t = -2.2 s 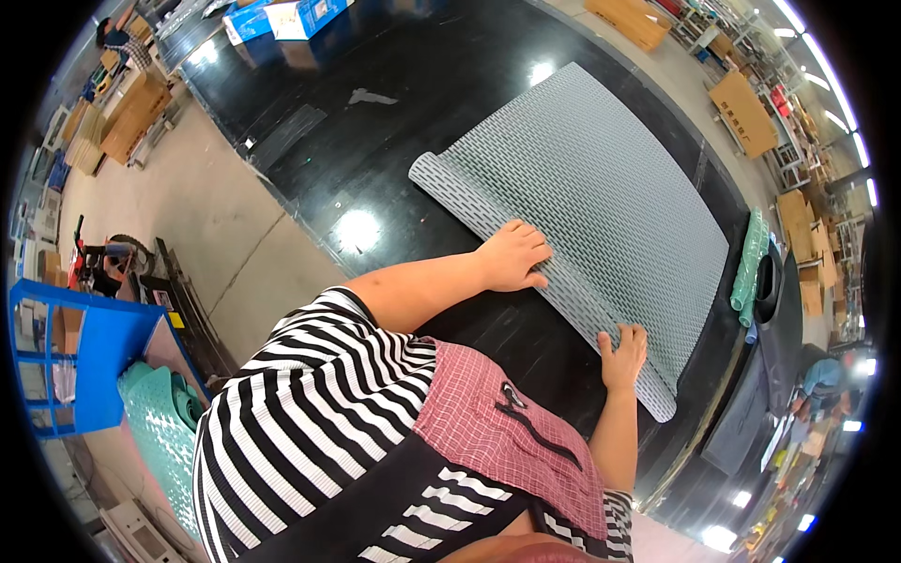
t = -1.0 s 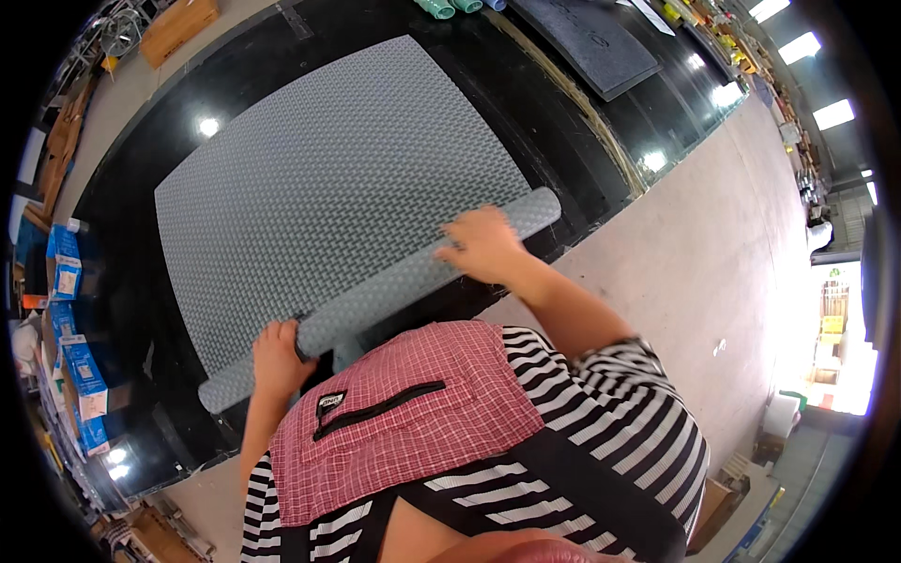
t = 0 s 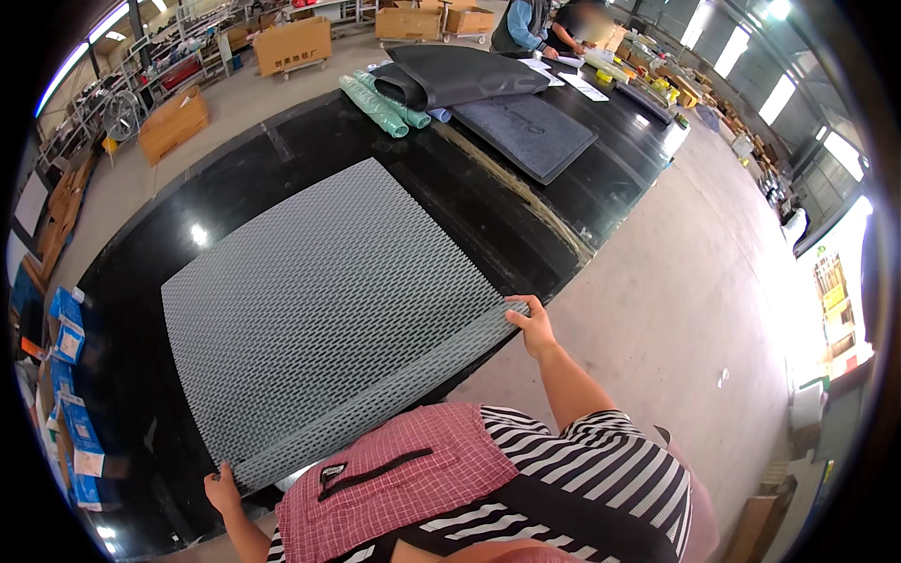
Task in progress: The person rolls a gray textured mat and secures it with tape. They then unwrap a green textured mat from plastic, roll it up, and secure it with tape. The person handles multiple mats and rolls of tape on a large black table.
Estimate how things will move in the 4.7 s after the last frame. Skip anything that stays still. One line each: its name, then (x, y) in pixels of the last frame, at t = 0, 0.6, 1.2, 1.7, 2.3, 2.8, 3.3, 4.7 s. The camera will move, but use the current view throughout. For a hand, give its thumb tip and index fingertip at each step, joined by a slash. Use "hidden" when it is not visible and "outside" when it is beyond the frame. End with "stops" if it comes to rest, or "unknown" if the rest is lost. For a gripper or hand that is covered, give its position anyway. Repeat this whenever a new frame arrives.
gray textured mat: (331, 331) (325, 331) (313, 285) (299, 302) (316, 385) (318, 387) (321, 392) (312, 322)
left hand: (224, 464)/(214, 475) (211, 436)/(198, 435) (269, 311)/(259, 309) (292, 363)/(272, 328) (232, 468)/(224, 477) (234, 480)/(226, 480) (234, 487)/(229, 485) (270, 333)/(260, 330)
right hand: (506, 311)/(509, 300) (391, 372)/(391, 345) (349, 327)/(326, 283) (356, 312)/(333, 289) (503, 288)/(515, 261) (516, 277)/(517, 274) (515, 278)/(522, 276) (373, 330)/(348, 278)

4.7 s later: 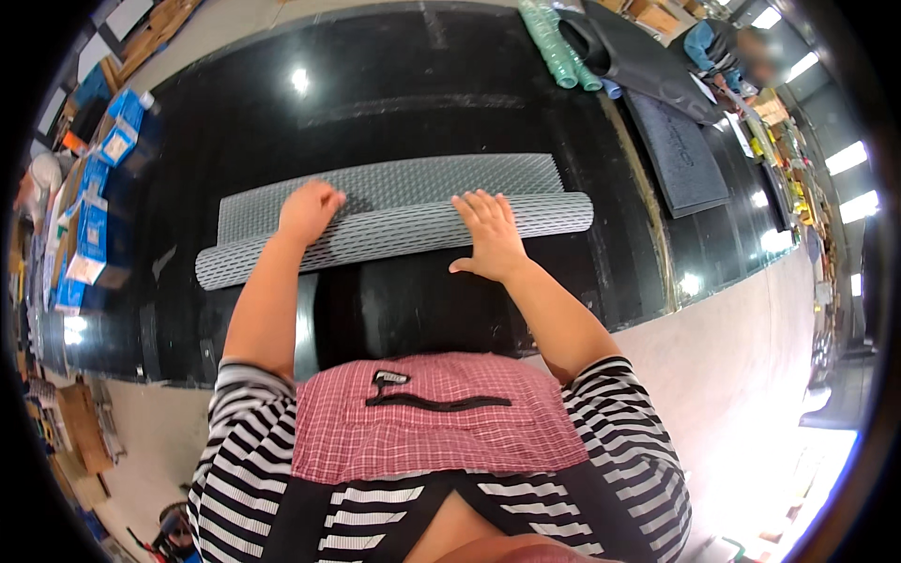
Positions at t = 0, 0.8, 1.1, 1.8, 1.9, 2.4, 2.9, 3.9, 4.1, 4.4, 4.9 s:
gray textured mat: (397, 222) (375, 287) (378, 274) (359, 298) (356, 306) (258, 357) (188, 364) (172, 299) (165, 297) (159, 245) (168, 113)
left hand: (344, 212)/(334, 202) (352, 334)/(358, 281) (358, 314)/(358, 265) (363, 337)/(355, 293) (362, 345)/(354, 303) (262, 394)/(244, 352) (185, 393)/(169, 356) (155, 314)/(156, 282) (149, 314)/(153, 280) (143, 302)/(137, 286) (158, 333)/(158, 321)
right hand: (456, 264)/(460, 198) (480, 314)/(471, 262) (468, 275)/(466, 244) (477, 317)/(471, 266) (476, 322)/(469, 273) (352, 350)/(341, 312) (241, 376)/(224, 333) (192, 342)/(182, 275) (188, 338)/(181, 281) (157, 300)/(181, 258) (142, 116)/(157, 79)

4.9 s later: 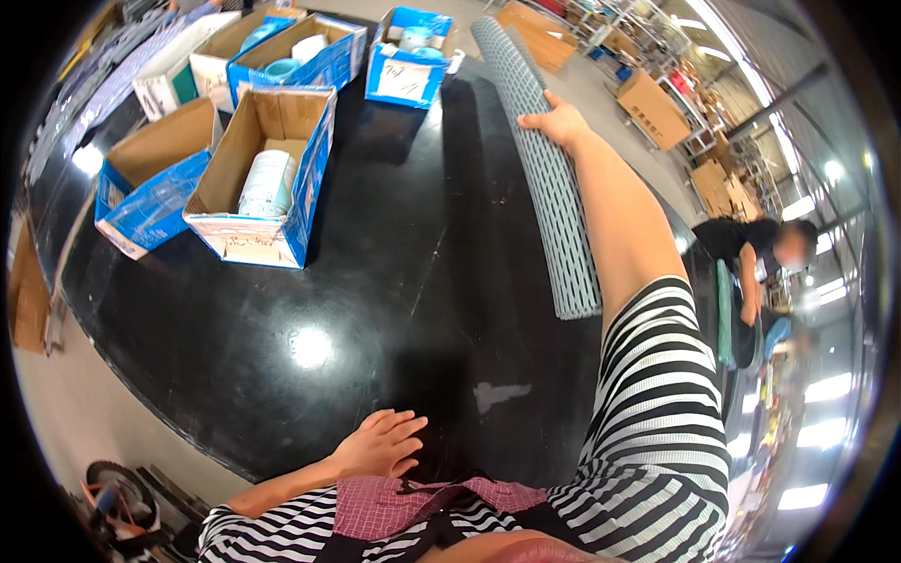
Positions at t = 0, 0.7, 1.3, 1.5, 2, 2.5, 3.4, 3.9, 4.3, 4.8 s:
gray textured mat: (549, 169) (595, 199) (537, 445) (558, 463) (594, 465) (591, 489) (603, 474) stops
roll of clear wrapping tape: (455, 61) (455, 61) (368, 252) (357, 265) (393, 410) (537, 456) (542, 418) (562, 415) (610, 450) (602, 451)
left hand: (414, 463)/(416, 446) (412, 460)/(415, 446) (396, 296)/(392, 262) (400, 332)/(390, 299) (509, 521)/(495, 481) (601, 509)/(602, 486) (603, 479)/(601, 454) (619, 470)/(624, 447) (653, 493)/(668, 470) (663, 490)/(670, 476)
right hand: (520, 124)/(550, 97) (598, 217)/(587, 153) (568, 528)/(591, 476) (588, 527)/(606, 490) (635, 493)/(639, 470) (625, 509)/(628, 487) (638, 479)/(638, 468) (643, 468)/(637, 466) (665, 476)/(658, 465) (651, 477)/(653, 473)

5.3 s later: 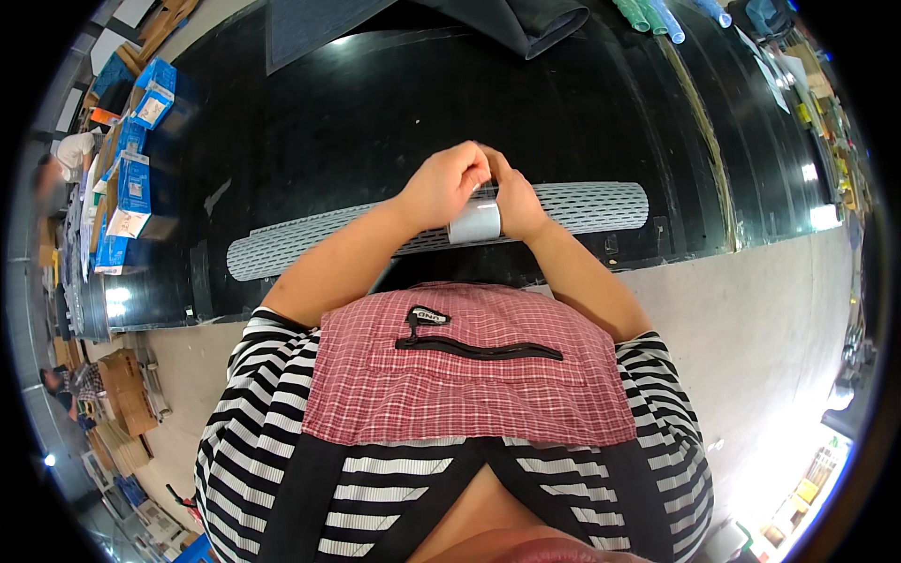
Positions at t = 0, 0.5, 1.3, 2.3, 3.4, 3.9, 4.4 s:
gray textured mat: (436, 229) (437, 242) (439, 255) (427, 183) (418, 141) (427, 165) (440, 115)
roll of clear wrapping tape: (474, 222) (444, 278) (446, 294) (442, 204) (449, 108) (460, 191) (462, 90)
left hand: (484, 173)/(480, 174) (451, 202)/(446, 207) (451, 236)/(454, 238) (406, 219)/(406, 166) (413, 168)/(412, 123) (427, 158)/(424, 134) (432, 144)/(432, 88)
right hand: (478, 198)/(478, 154) (448, 255)/(454, 186) (441, 279)/(450, 228) (435, 198)/(425, 185) (445, 110)/(439, 111) (450, 179)/(446, 163) (455, 87)/(453, 82)

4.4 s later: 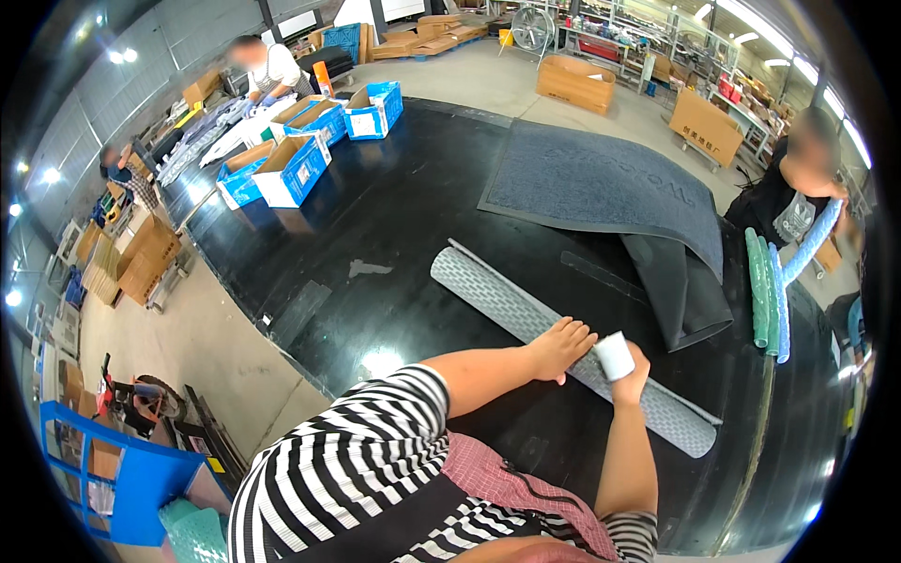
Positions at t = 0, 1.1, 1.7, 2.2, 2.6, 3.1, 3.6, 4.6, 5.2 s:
gray textured mat: (580, 355) (555, 412) (567, 357) (583, 345) (559, 388) (413, 326) (339, 227) (330, 251) (330, 251)
roll of clear wrapping tape: (614, 356) (586, 397) (595, 366) (566, 402) (607, 514) (598, 505) (618, 524) (696, 526) (703, 520)
left hand: (562, 380)/(595, 339) (541, 408)/(550, 393) (556, 375)/(579, 338) (561, 362)/(579, 326) (520, 401)/(531, 366) (373, 361)/(371, 338) (331, 265)/(317, 235) (582, 430)/(592, 415) (635, 499)/(649, 486)
right hand: (611, 352)/(611, 345) (576, 388)/(578, 382) (589, 362)/(589, 352) (559, 400)/(559, 392) (607, 520)/(609, 514) (602, 510)/(601, 504) (625, 524)/(620, 522) (696, 520)/(688, 524) (720, 508)/(711, 512)

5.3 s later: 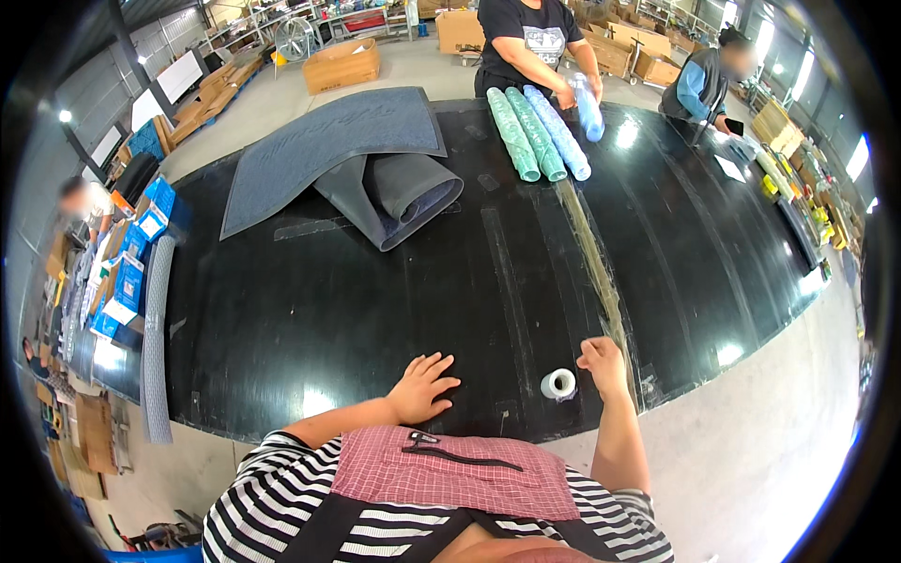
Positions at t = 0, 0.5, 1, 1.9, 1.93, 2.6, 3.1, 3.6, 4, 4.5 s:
pair of rolled green mats: (525, 134) (525, 134) (527, 139) (526, 159) stops
left hand: (448, 404)/(457, 382) (450, 411)/(459, 388) (453, 405)/(457, 382) (452, 396)/(467, 381) (451, 397)/(466, 382) (288, 206)/(281, 193) (443, 392)/(450, 386) (259, 248)/(292, 258) (149, 219)/(149, 215) (357, 312)/(341, 283)
right hand: (583, 343)/(583, 346) (539, 233)/(548, 230) (522, 174)/(556, 169) (527, 212)/(547, 210) (528, 213)/(547, 211) (533, 223)/(555, 220) (511, 253)/(526, 245) (523, 263)/(531, 260) (537, 251)/(542, 248) (532, 224)/(552, 218)

